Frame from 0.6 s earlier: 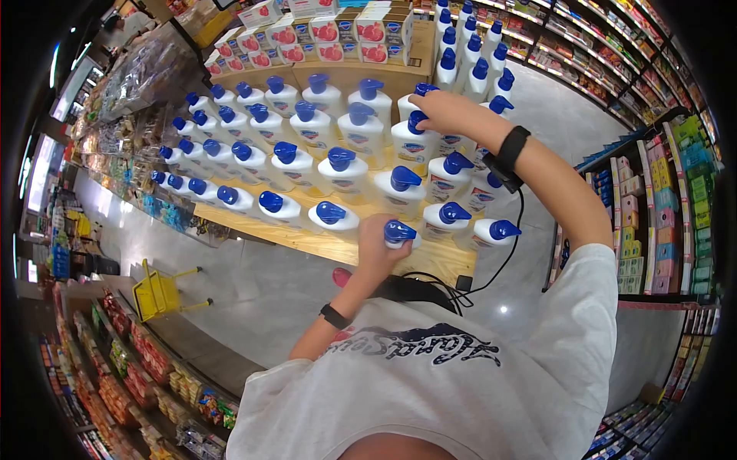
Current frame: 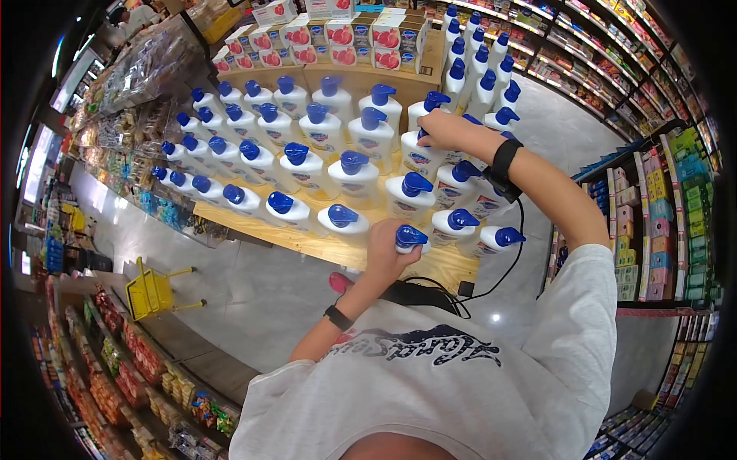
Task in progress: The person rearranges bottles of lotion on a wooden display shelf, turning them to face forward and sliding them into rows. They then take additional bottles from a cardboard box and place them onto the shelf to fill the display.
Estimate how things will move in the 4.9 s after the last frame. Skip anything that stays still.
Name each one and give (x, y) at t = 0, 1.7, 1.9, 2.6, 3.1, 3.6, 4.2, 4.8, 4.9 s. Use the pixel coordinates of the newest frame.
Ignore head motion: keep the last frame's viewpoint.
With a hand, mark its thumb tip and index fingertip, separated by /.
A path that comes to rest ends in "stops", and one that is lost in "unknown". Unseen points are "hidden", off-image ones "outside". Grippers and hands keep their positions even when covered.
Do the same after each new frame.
white lotion bottle with blue pump: (499, 123) (499, 123) (499, 123) (499, 123) (499, 123) (499, 123) (494, 126) (475, 119) (474, 119)
right hand: (420, 144)/(427, 131) (473, 132)/(479, 111) (498, 153)/(497, 135) (500, 152)/(501, 143) (465, 138)/(463, 123) (469, 140)/(468, 127) (498, 120)/(499, 107) (477, 115)/(478, 106) (477, 116)/(477, 106)

